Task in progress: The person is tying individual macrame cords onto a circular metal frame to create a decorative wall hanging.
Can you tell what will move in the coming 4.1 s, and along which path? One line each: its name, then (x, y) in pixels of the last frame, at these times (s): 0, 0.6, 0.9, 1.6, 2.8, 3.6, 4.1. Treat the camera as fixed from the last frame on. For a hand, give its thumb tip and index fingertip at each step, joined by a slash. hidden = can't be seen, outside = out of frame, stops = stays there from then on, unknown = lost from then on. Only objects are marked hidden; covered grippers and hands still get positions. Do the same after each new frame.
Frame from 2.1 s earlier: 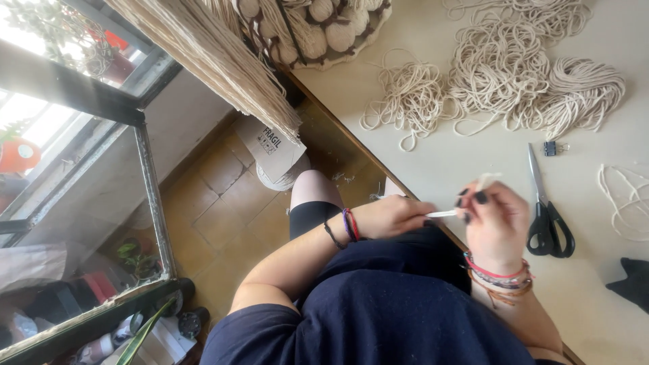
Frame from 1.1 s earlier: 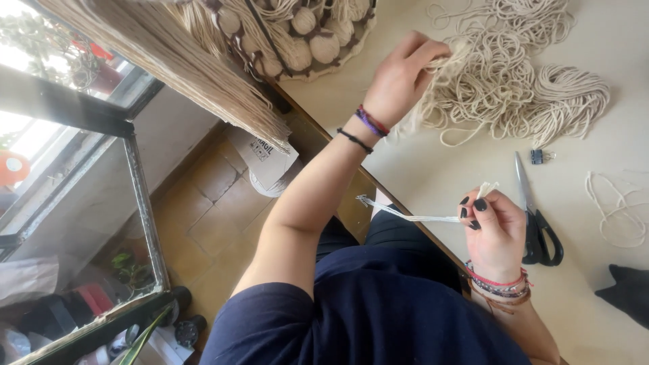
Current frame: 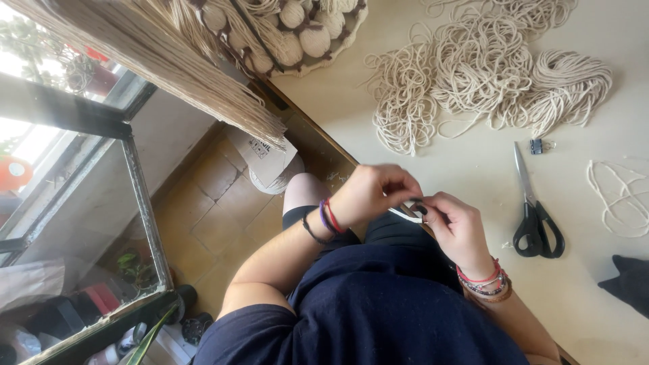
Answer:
bundle of cut white cords: (410, 215) (430, 208) (428, 205) (411, 188) (446, 213) (431, 229) (439, 227)
small tangle of cream cords: (404, 101) (404, 101) (404, 101) (404, 101) (375, 111) (374, 142) (383, 132)
left hand: (414, 199)/(416, 194) (348, 81)/(343, 81) (360, 85)/(358, 80) (415, 151)/(416, 138) (447, 131)/(454, 133) (439, 19)/(465, 13) (348, 177)/(360, 182)
right hand: (425, 205)/(420, 213) (440, 186)/(430, 196) (445, 177)/(433, 187) (439, 159)/(430, 172) (485, 179)/(480, 182) (446, 215)/(437, 209) (462, 205)/(450, 205)

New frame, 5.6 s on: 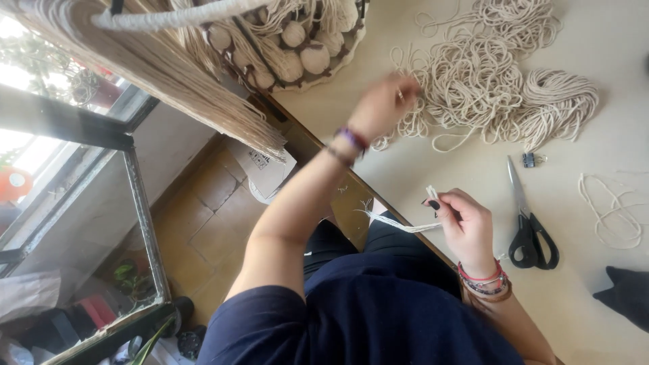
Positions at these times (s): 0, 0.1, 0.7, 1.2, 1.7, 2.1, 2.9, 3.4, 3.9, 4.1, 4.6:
bundle of cut white cords: (422, 227) (425, 225) (441, 210) (434, 179) (450, 197) (470, 225) (442, 227) (442, 236) (446, 238) (453, 234) (442, 216)
small tangle of cream cords: (408, 112) (400, 101) (398, 105) (372, 132) (372, 132) (372, 132) (372, 132) (372, 132) (400, 111) (395, 106) (401, 134)
left hand: (413, 99)/(416, 94) (401, 51)/(402, 47) (417, 39)/(423, 37) (459, 141)/(468, 134) (435, 149)/(433, 163) (424, 96)/(440, 89) (464, 171)/(475, 170) (354, 125)/(365, 137) (416, 157)/(420, 147) (418, 146)/(416, 134) (409, 145)/(412, 138)
right hand: (433, 197)/(428, 206) (435, 205)/(428, 202) (474, 191)/(467, 187) (471, 152)/(465, 155) (497, 168)/(492, 173) (509, 192)/(506, 184) (467, 199)/(464, 199) (461, 214)/(450, 209) (488, 227)/(481, 225) (490, 227)/(486, 223) (476, 197)/(467, 196)

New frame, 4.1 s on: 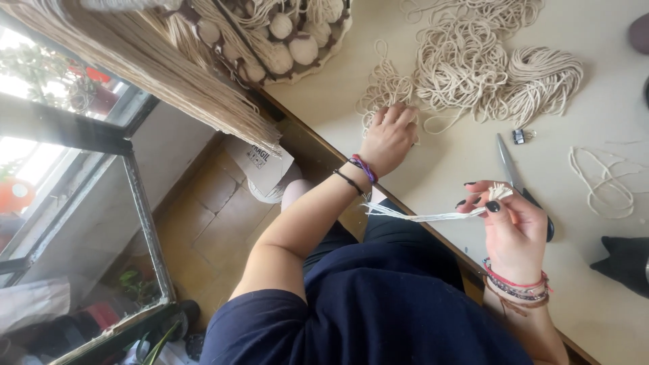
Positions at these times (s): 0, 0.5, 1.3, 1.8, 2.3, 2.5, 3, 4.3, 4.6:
bundle of cut white cords: (450, 216) (439, 200) (415, 161) (417, 164) (411, 168) (412, 169) (464, 198) (432, 215) (437, 220)
small tangle of cream cords: (388, 96) (394, 122) (399, 143) (401, 150) (399, 135) (400, 138) (391, 143) (374, 138) (374, 138)
left hand: (413, 134)/(411, 123) (402, 131)/(405, 124) (400, 107)/(416, 107) (415, 124)/(416, 121) (429, 117)/(431, 113) (433, 124)/(434, 120) (377, 112)/(383, 117) (356, 97)/(369, 110) (299, 120)/(308, 127)
right hand: (487, 207)/(482, 203) (471, 178)/(462, 178) (441, 131)/(432, 138) (434, 128)/(427, 142) (440, 127)/(432, 144) (435, 130)/(427, 145) (515, 155)/(511, 146) (453, 185)/(441, 185) (463, 191)/(455, 184)

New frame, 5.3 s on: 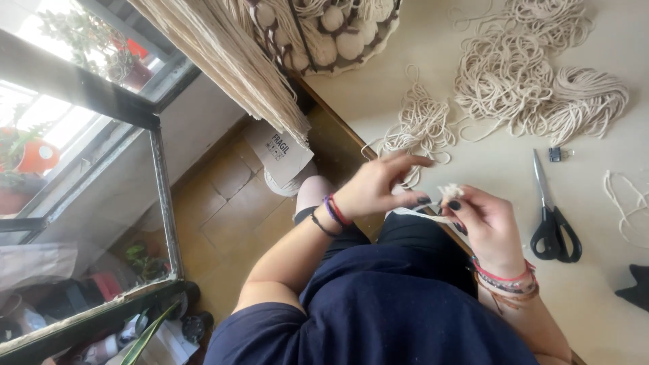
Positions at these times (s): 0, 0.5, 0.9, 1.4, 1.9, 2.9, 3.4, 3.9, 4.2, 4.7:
bundle of cut white cords: (438, 218) (430, 204) (440, 215) (459, 218) (460, 218) (463, 191) (456, 168) (483, 209) (470, 211) (460, 208)
small tangle of cream cords: (418, 127) (418, 127) (426, 122) (436, 97) (414, 99) (416, 82) stops
left hand: (426, 199)/(430, 159) (438, 195)/(438, 191) (406, 159)/(401, 137) (405, 89)/(420, 86) (404, 122)/(408, 118) (464, 122)/(463, 117) (482, 127)/(486, 127) (416, 110)/(428, 110) (469, 153)/(462, 163) (461, 161)/(468, 163)
right hand: (454, 197)/(446, 204) (435, 201)/(436, 212) (456, 198)/(451, 208) (479, 194)/(468, 206) (479, 193)/(469, 203) (508, 158)/(492, 163) (482, 137)/(469, 145) (531, 173)/(526, 165) (502, 182)/(494, 179) (480, 176)/(467, 189)

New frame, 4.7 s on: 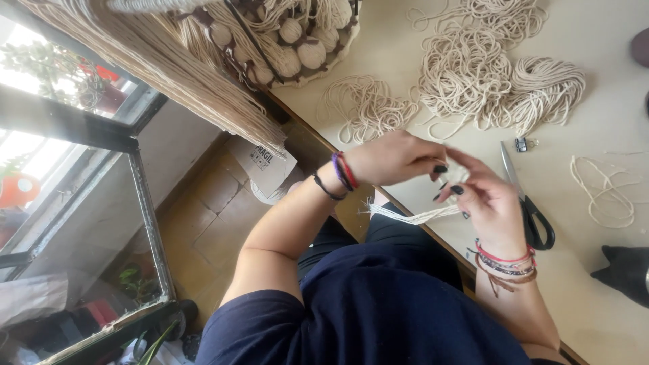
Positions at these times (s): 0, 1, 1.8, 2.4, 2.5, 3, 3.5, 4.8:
bundle of cut white cords: (438, 213) (449, 225) (421, 180) (442, 189) (452, 182) (482, 223) (447, 210) (464, 216)
left hand: (435, 167)/(443, 168) (420, 124)/(424, 111) (443, 130)/(429, 133) (441, 184)/(452, 159) (434, 170)/(444, 164) (421, 150)/(474, 148) (475, 154)/(481, 154) (472, 130)/(486, 130)
right hand: (455, 180)/(444, 193) (475, 201)/(466, 198) (442, 157)/(436, 173) (477, 147)/(466, 160) (498, 159)/(494, 158) (554, 204)/(550, 208) (476, 170)/(464, 182) (500, 178)/(495, 173)

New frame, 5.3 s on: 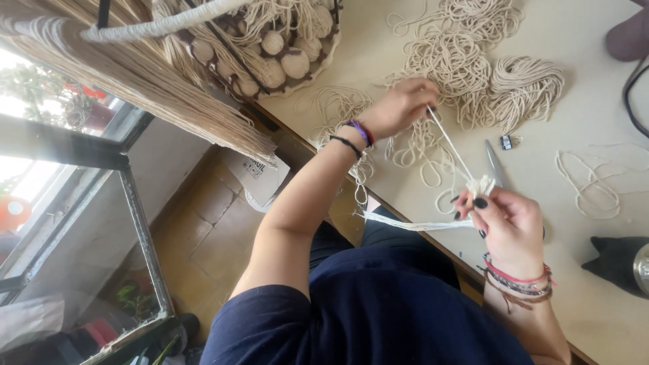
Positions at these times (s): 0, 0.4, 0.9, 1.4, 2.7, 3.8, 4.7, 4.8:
bundle of cut white cords: (446, 225) (442, 234) (422, 231) (423, 225) (408, 170) (433, 206) (451, 213) (458, 216)
small tangle of cream cords: (341, 116) (341, 116) (341, 116) (340, 124) (400, 130) (400, 162) (394, 149) (393, 141)
left hand: (428, 108)/(432, 107) (408, 41)/(440, 75) (314, 217)/(325, 232) (361, 153)/(367, 147) (433, 121)/(429, 77) (439, 148)/(438, 145) (404, 120)/(399, 117) (379, 127)/(394, 101)
right hand: (477, 203)/(465, 200) (464, 214)/(450, 213) (462, 203)/(451, 195) (457, 201)/(450, 199) (450, 119)/(443, 128) (450, 151)/(442, 164) (497, 178)/(489, 169) (508, 182)/(505, 195)

